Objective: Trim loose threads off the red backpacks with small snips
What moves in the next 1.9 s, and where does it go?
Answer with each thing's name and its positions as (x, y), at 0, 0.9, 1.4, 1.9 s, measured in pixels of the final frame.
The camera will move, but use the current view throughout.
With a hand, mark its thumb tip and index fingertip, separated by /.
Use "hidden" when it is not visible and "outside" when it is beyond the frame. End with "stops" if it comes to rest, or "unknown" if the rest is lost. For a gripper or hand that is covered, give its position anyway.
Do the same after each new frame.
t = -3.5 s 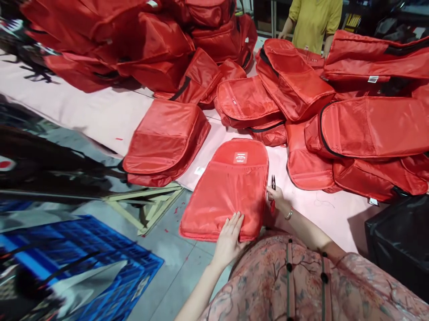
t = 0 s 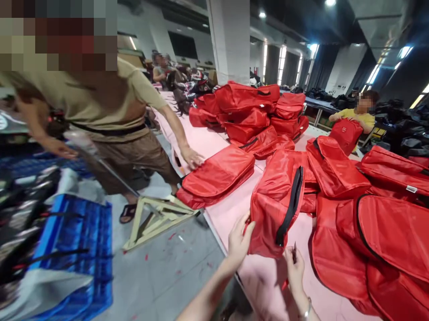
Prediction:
red backpack with black zipper: (276, 203) (267, 203) (269, 207) (273, 208)
small red and black thread snips: (294, 257) (259, 202) (259, 201) (305, 211)
left hand: (251, 224)/(252, 213) (245, 194)/(248, 195) (245, 196)/(248, 196) (286, 195)/(282, 178)
right hand: (288, 252)/(287, 252) (261, 210)/(263, 209) (261, 208)/(263, 209) (310, 211)/(301, 212)

